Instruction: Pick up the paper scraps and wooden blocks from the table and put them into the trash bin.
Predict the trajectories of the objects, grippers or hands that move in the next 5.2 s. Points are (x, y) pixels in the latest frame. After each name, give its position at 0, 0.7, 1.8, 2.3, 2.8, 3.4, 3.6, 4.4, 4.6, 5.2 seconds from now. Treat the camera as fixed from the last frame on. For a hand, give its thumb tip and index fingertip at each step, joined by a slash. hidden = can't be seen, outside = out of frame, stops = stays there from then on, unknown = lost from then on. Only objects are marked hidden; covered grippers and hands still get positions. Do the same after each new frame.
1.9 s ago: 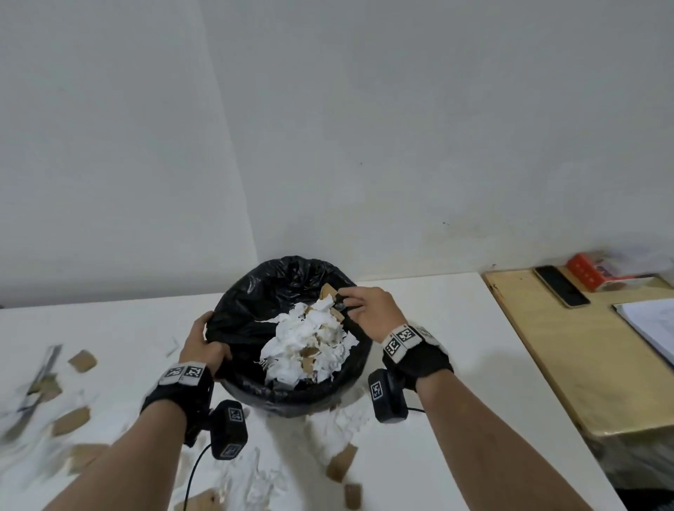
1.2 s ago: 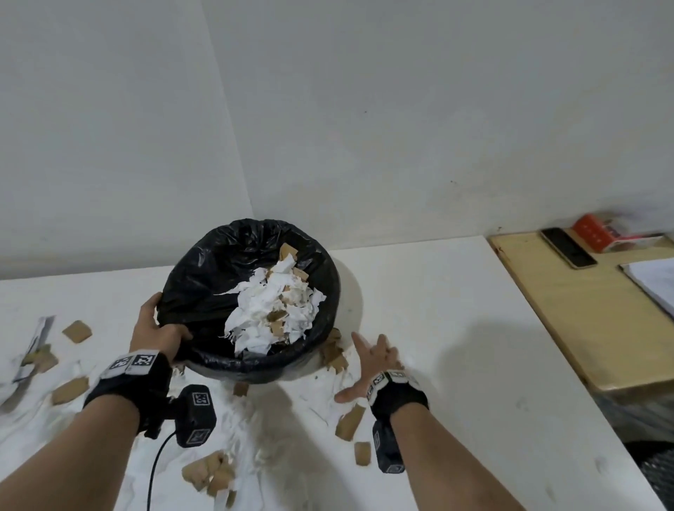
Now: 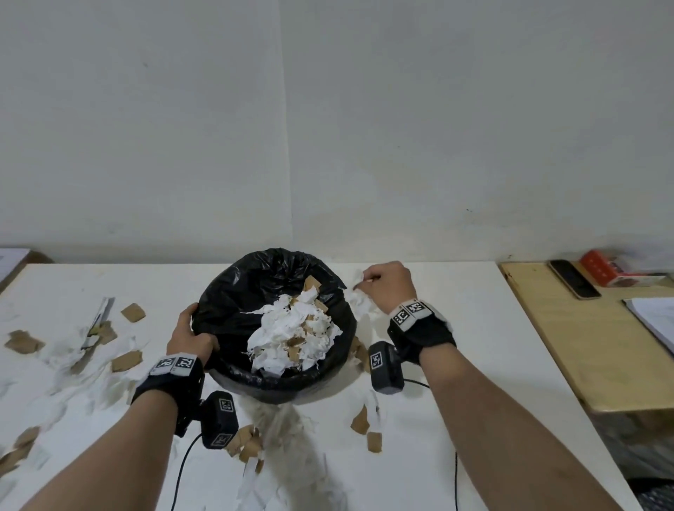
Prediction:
trash bin with black liner: (274, 323) (266, 311) (259, 329) (258, 312) (234, 304) (223, 318) (225, 327) (281, 339) (281, 338) (281, 345)
bunch of flat brown pieces: (360, 354) (360, 354) (350, 303) (291, 309) (265, 298) (256, 314) (258, 322) hidden hidden hidden
narrow brown piece: hidden hidden hidden hidden (315, 324) (313, 334) (329, 319) (308, 316) (309, 316) (309, 322)
pointed brown piece: (360, 420) (360, 420) (360, 420) (360, 420) (360, 420) (360, 420) (360, 420) (360, 420) (360, 420) (363, 436)
left hand: (210, 348)/(200, 305) (206, 344)/(187, 307) (194, 357)/(183, 314) (190, 342)/(181, 298) (172, 339)/(157, 302) (157, 357)/(143, 317) (155, 365)/(142, 324) (213, 369)/(205, 322) (217, 370)/(205, 325) (217, 380)/(201, 335)
right hand: (360, 286)/(362, 286) (365, 333)/(370, 314) (365, 302)/(344, 299) (342, 274)/(350, 244) (329, 342)/(337, 303) (329, 341)/(323, 339) (337, 337)/(327, 333) (386, 333)/(377, 308) (382, 421)/(376, 364) (379, 420)/(373, 427)

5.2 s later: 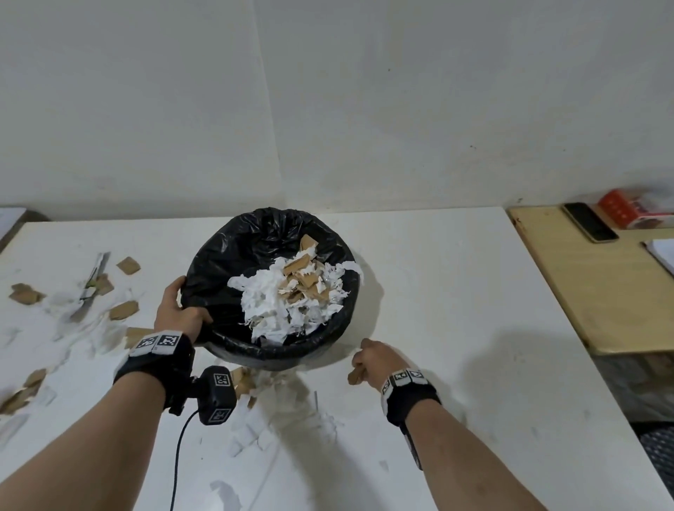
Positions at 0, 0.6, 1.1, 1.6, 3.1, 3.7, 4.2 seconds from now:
trash bin with black liner: (270, 288) (262, 315) (287, 321) (295, 307) (378, 324) (352, 324) (254, 333)
narrow brown piece: (297, 264) (292, 292) (318, 302) (324, 289) (411, 314) (384, 312) (286, 309)
pointed brown piece: (356, 375) (371, 303) hidden hidden hidden hidden hidden
small square brown piece: (370, 386) (370, 386) (370, 386) (368, 390) (379, 382) (357, 383) (287, 387)
left hand: (203, 320)/(187, 278) (190, 344)/(181, 296) (210, 342)/(207, 292) (222, 328)/(217, 282) (309, 340)/(306, 295) (278, 345)/(274, 298) (171, 370)/(165, 313)
right hand: (371, 359)/(365, 366) (366, 321)/(362, 304) (400, 324)/(395, 293) (369, 414)/(359, 412) (467, 433)/(474, 409) (464, 402)/(455, 394) (349, 345)/(323, 319)

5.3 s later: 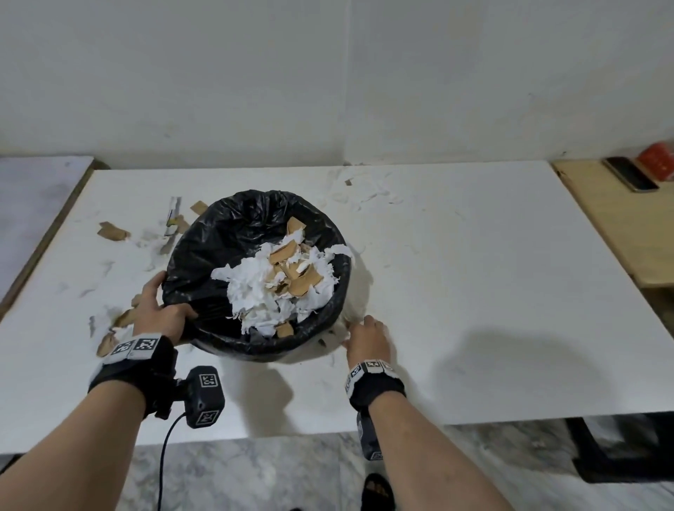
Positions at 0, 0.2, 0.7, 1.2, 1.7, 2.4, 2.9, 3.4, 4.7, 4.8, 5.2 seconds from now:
trash bin with black liner: (256, 274) (249, 276) (248, 281) (257, 269) (253, 255) (241, 262) (233, 248) (219, 227) (203, 252) (213, 243) (242, 214)
small square brown piece: (284, 330) (276, 333) (274, 334) (280, 323) (277, 306) (265, 314) (262, 295) hidden hidden hidden hidden
crumpled white paper scraps: (335, 337) (347, 337) (355, 232) (279, 249) hidden hidden hidden hidden hidden hidden hidden
flat brown piece: hidden hidden (331, 328) (331, 328) (331, 328) (338, 306) (269, 249) hidden hidden hidden hidden
brown piece with paper scraps: hidden hidden hidden hidden hidden hidden hidden (299, 309) (249, 103) (235, 110) (252, 185)
left hand: (188, 316)/(168, 273) (179, 319)/(160, 274) (175, 316)/(155, 273) (185, 303)/(170, 259) (187, 293)/(169, 252) (172, 300)/(155, 258) (169, 282)/(146, 242) (159, 271)/(132, 238) (129, 295)/(101, 254) (140, 284)/(114, 244) (183, 250)/(159, 214)
right hand: (352, 341)/(354, 329) (367, 338)/(359, 333) (374, 237)/(363, 230) (343, 221)/(328, 193) (324, 336)/(345, 293) (350, 306)/(338, 302) (279, 223)/(273, 208) (315, 308)/(306, 272) (251, 125)/(245, 105) (236, 130)/(227, 107) (316, 161)/(306, 152)

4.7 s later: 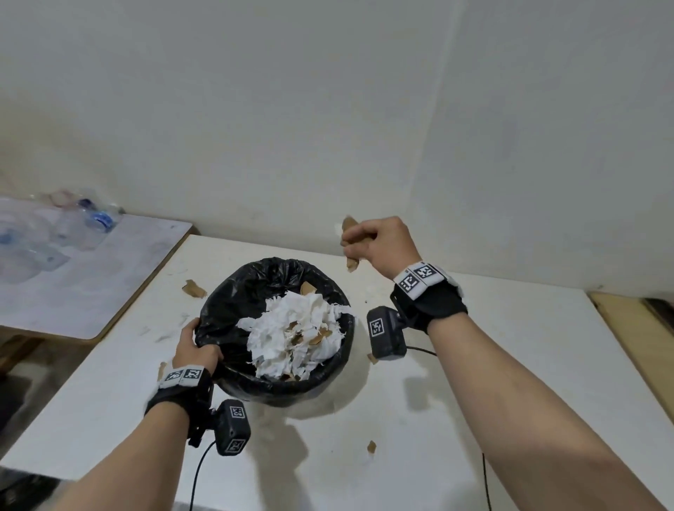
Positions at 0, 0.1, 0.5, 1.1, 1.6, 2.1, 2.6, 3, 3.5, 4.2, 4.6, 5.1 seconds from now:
trash bin with black liner: (275, 330) (284, 324) (308, 300) (310, 296) (311, 291) (334, 273) (337, 265) (337, 262) (333, 262) (332, 257) (331, 261) (327, 263)
brown piece with paper scraps: (350, 242) (338, 244) (321, 279) (322, 278) (324, 274) (345, 257) (345, 250) (344, 246) (344, 246) hidden hidden hidden
small white paper scraps: hidden hidden hidden (365, 350) (377, 283) (402, 258) hidden hidden hidden hidden hidden hidden
torn white paper scraps: hidden hidden hidden hidden hidden hidden hidden (403, 300) (395, 241) (363, 247) hidden hidden
white paper scrap: hidden hidden hidden hidden hidden hidden hidden hidden hidden (404, 273) (393, 270) (394, 286)
left hand: (214, 357)/(202, 319) (225, 349)/(212, 312) (258, 324)/(246, 290) (261, 314)/(253, 284) (263, 303)/(258, 273) (292, 282)/(284, 257) (299, 276)/(295, 253) (298, 272)/(295, 249) (295, 268)/(288, 245) (292, 265)/(288, 242) (292, 266)/(288, 245) (287, 270)/(283, 248)
right hand: (346, 255)/(345, 241) (334, 255)/(332, 240) (379, 273)/(372, 264) (376, 355)/(371, 347) (384, 292)/(376, 287) (400, 263)/(401, 254) (395, 301)/(416, 285) (405, 303)/(400, 302) (398, 238)/(394, 235) (404, 287)/(419, 266) (382, 296)/(383, 281) (398, 290)/(391, 290)

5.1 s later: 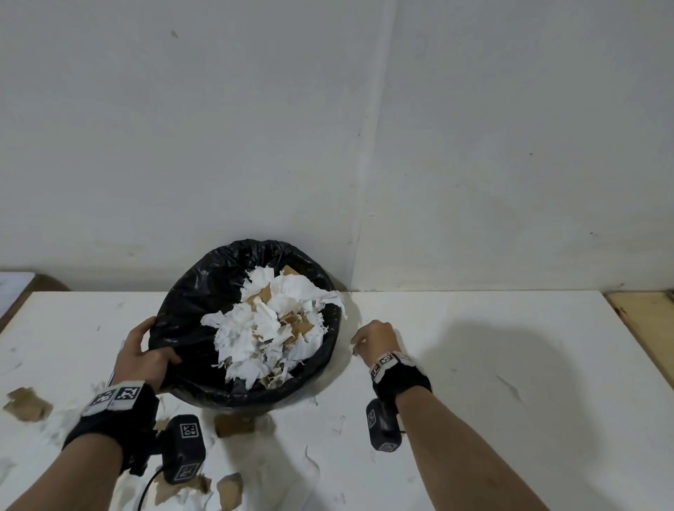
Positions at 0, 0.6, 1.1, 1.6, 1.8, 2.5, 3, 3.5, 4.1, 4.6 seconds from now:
trash bin with black liner: (245, 326) (244, 353) (244, 343) (247, 329) (249, 328) (186, 316) (165, 345) (153, 360) (233, 363) (282, 352)
white paper scrap: (356, 343) (294, 272) (257, 292) hidden hidden hidden hidden hidden hidden hidden
brown piece with white scraps: hidden hidden hidden (217, 444) (217, 444) (217, 444) (217, 445) (259, 428) (197, 398) (264, 418)
left hand: (171, 361)/(162, 319) (158, 389)/(150, 339) (155, 383)/(147, 332) (160, 363)/(150, 311) (171, 361)/(140, 304) (111, 389)/(71, 333) (88, 417)/(45, 362) (70, 438)/(29, 380) (147, 419)/(120, 356) (208, 409)/(186, 351)
right hand: (362, 348)/(352, 347) (294, 277)/(293, 271) (274, 308)/(270, 277) (340, 328)/(354, 274) (342, 329)/(353, 275) (293, 386)/(320, 340) (238, 448)/(246, 404) (291, 417)/(283, 431) (267, 363)/(256, 312) (398, 477)/(415, 420)

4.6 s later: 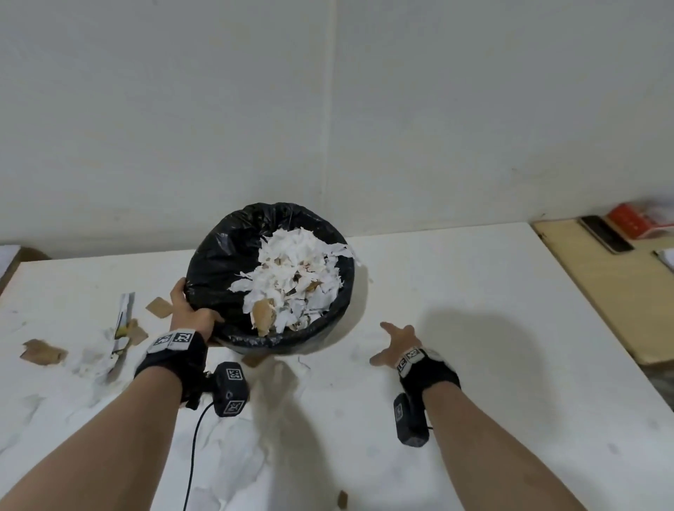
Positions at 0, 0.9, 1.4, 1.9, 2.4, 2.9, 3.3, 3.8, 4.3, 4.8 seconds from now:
trash bin with black liner: (270, 277) (263, 294) (278, 292) (283, 276) (282, 280) (309, 278) (352, 267) (366, 261) (361, 266) (407, 280)
brown piece with white scraps: (262, 315) (253, 337) (272, 334) (285, 313) (283, 316) (309, 311) (355, 301) (377, 288) (372, 293) (418, 311)
tiny white paper scrap: hidden (341, 383) (345, 280) hidden hidden hidden hidden hidden hidden hidden
tiny white paper scrap: hidden hidden hidden (409, 344) (410, 343) (379, 266) hidden hidden hidden hidden
tiny white paper scrap: hidden hidden hidden hidden hidden hidden hidden (456, 293) (454, 296) (471, 274)
left hand: (214, 323)/(187, 282) (204, 337)/(180, 294) (223, 336)/(195, 291) (236, 321)/(207, 280) (234, 321)/(207, 280) (259, 316)/(232, 272) (301, 305)/(278, 260) (321, 290)/(311, 247) (317, 295)/(300, 253) (359, 304)/(342, 260)
right hand: (372, 360)/(383, 323) (353, 389)/(348, 397) (364, 287)/(341, 284) (413, 355)/(411, 338) (418, 353)/(408, 357) (394, 272)/(375, 271) (480, 286)/(472, 276) (465, 304)/(464, 289) (461, 302)/(450, 301) (486, 287)/(466, 271)

